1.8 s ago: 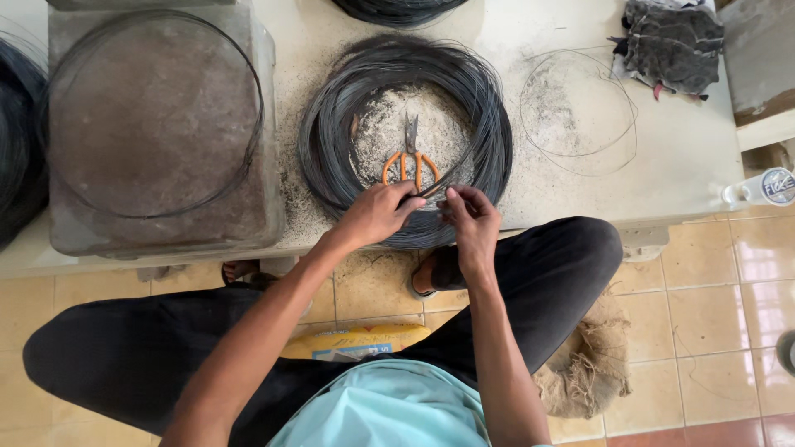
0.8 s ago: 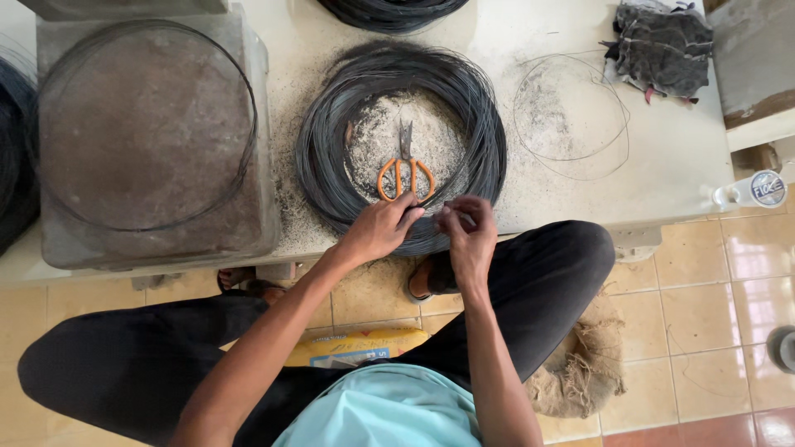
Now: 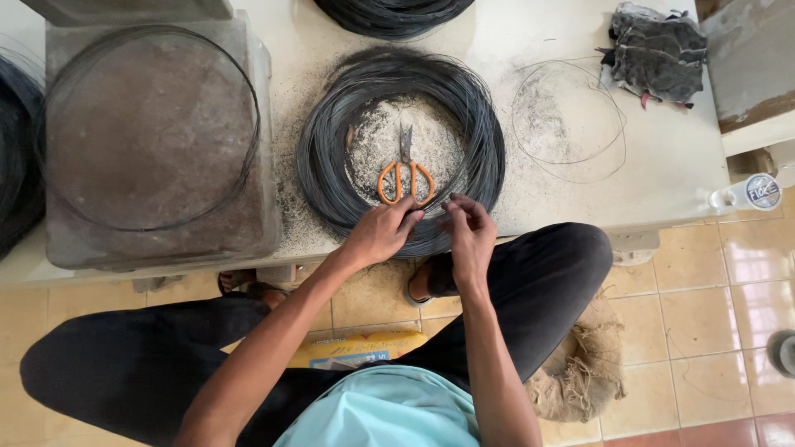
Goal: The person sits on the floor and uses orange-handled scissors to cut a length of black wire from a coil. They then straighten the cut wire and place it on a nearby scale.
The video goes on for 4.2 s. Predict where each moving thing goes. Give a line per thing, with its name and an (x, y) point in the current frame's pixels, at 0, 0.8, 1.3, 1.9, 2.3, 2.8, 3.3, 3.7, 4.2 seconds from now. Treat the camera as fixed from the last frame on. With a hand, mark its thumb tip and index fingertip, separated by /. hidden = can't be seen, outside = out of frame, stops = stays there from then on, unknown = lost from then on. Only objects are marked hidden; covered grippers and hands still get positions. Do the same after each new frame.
thin looped bundle of black wire: (393, 139) (390, 144) (387, 146) (388, 147) (390, 146) (391, 143) (388, 150) (382, 138) (377, 138)
left hand: (421, 213)/(417, 218) (419, 233)/(426, 223) (416, 236)/(425, 233) (414, 240)/(430, 228) (414, 238)/(429, 227) (417, 239)/(429, 229) (405, 250)/(422, 230) (412, 220)/(421, 215) (408, 213)/(411, 212)
right hand: (452, 204)/(449, 204) (444, 197)/(446, 186) (451, 185)/(491, 161) (459, 182)/(475, 150) (475, 165)/(495, 144) (468, 167)/(479, 145) (450, 193)/(462, 180) (437, 224)/(437, 218) (442, 212)/(438, 215)

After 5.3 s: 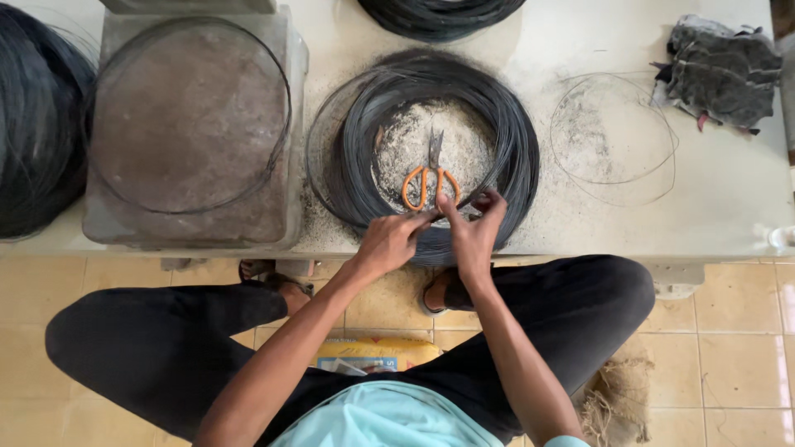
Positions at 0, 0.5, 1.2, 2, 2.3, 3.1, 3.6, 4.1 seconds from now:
left hand: (423, 231)/(435, 223) (419, 212)/(442, 193) (428, 230)/(439, 217) (433, 219)/(444, 205) (437, 218)/(449, 207) (428, 231)/(442, 219) (433, 234)/(447, 222) (429, 217)/(442, 205)
right hand: (439, 197)/(488, 189) (464, 202)/(459, 212) (447, 212)/(448, 202) (456, 208)/(464, 213) (468, 203)/(468, 208) (482, 191)/(457, 205) (465, 201)/(510, 192) (454, 219)/(457, 215)

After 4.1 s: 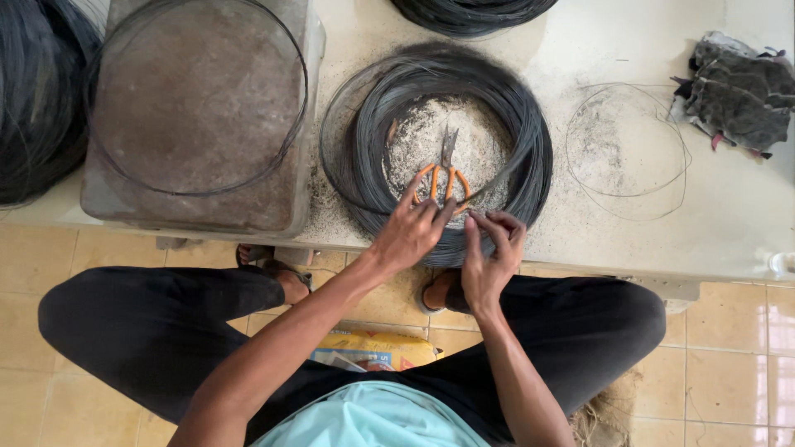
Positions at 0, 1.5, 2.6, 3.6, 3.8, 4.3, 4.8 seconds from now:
left hand: (442, 214)/(456, 204) (433, 230)/(450, 219) (437, 221)/(457, 210) (441, 234)/(457, 219) (441, 233)/(457, 221) (439, 220)/(453, 210) (436, 222)/(453, 213)
right hand: (468, 220)/(472, 215) (479, 204)/(467, 198) (478, 207)/(480, 209) (492, 199)/(474, 204) (483, 204)/(474, 210) (479, 211)/(475, 211) (476, 208)/(478, 209)

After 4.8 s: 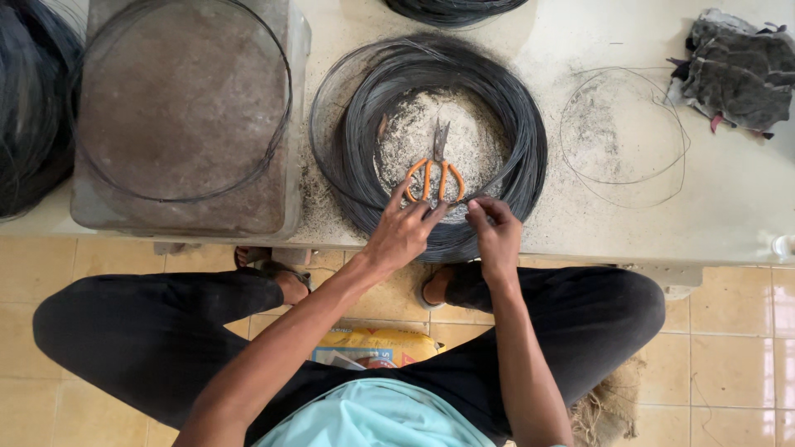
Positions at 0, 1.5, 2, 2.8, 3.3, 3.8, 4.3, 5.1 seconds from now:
thin looped bundle of black wire: (414, 127) (416, 131) (419, 128) (422, 131) (424, 134) (426, 137) (424, 136) (453, 135)
left hand: (430, 218)/(446, 209) (427, 225)/(445, 214) (430, 220)/(451, 204) (431, 234)/(453, 206) (434, 232)/(457, 210) (437, 235)/(459, 214) (431, 231)/(450, 218) (382, 160)/(349, 134)
right hand: (469, 203)/(472, 203) (472, 206)/(466, 210) (478, 213)/(480, 197) (479, 215)/(485, 198) (484, 200)/(479, 202) (477, 199)/(476, 204) (522, 124)/(522, 130) (563, 151)/(550, 150)

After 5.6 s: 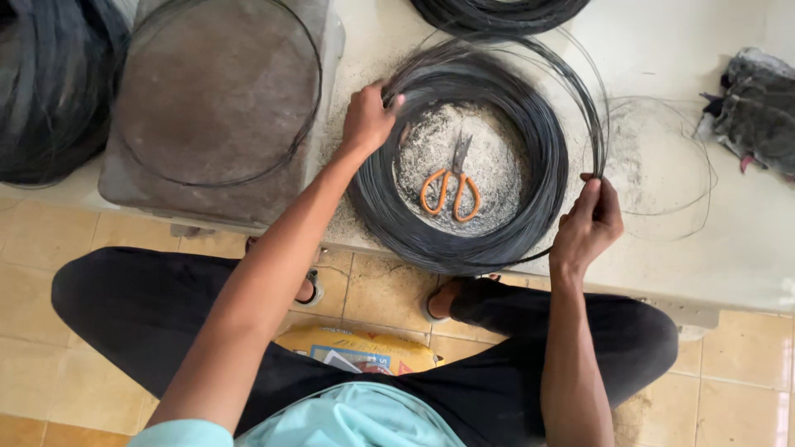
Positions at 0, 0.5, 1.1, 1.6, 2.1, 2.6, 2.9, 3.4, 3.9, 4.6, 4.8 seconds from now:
orange-handled scissors: (455, 175) (455, 175) (455, 175) (455, 175) (455, 175) (455, 175) (455, 175) (455, 175) (457, 176) (458, 181) (429, 167)
thin looped bundle of black wire: (482, 151) (475, 163) (487, 138) (461, 187) (455, 174) (449, 167) (450, 162) (453, 163) (449, 165) (445, 163) (443, 164)
left hand: (405, 94)/(388, 79) (412, 97)/(410, 104) (387, 89)/(385, 100) (377, 132)/(366, 143) (365, 116)/(358, 125) (351, 118)/(352, 112) (364, 107)/(357, 118) (369, 114)/(372, 96) (385, 103)/(384, 88) (387, 103)/(387, 94) (392, 109)/(390, 101)
right hand: (596, 183)/(579, 181) (600, 172)/(584, 172) (621, 164)/(611, 154) (584, 171)/(577, 168) (569, 168)/(571, 164) (536, 170)/(539, 166) (525, 169)/(534, 164) (539, 161)/(538, 164) (436, 195)/(471, 193) (435, 195)/(444, 189) (415, 185)/(419, 185)

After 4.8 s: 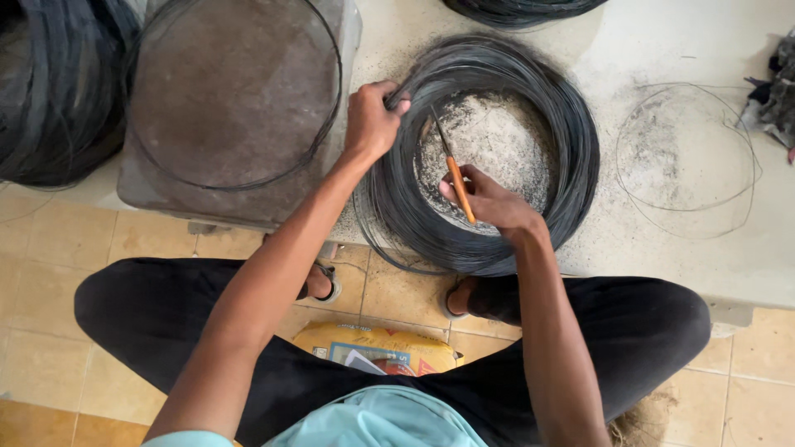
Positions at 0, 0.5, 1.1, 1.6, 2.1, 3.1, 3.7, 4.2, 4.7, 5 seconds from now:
orange-handled scissors: (453, 168) (441, 145) (440, 160) (441, 161) (439, 162) (451, 151) (462, 173) stops
thin looped bundle of black wire: (466, 161) (466, 166) (455, 197) (455, 201) (456, 201) (458, 202) (458, 195) (477, 178) (441, 148) (440, 150)
left hand: (412, 105)/(410, 95) (404, 127)/(408, 98) (412, 153)/(419, 123) (419, 154)/(429, 135) (415, 155)/(427, 135) (417, 154)/(431, 142) (414, 148)/(430, 126) (414, 109)/(416, 108) (382, 148)/(384, 148) (397, 159)/(388, 156)
right hand: (439, 187)/(442, 185) (428, 162)/(433, 161) (429, 166)/(438, 183) (426, 190)/(426, 180) (428, 180)/(432, 182) (436, 163)/(439, 187) (514, 201)/(586, 203) (606, 157)/(612, 161) (409, 228)/(425, 193) (420, 241)/(416, 210)

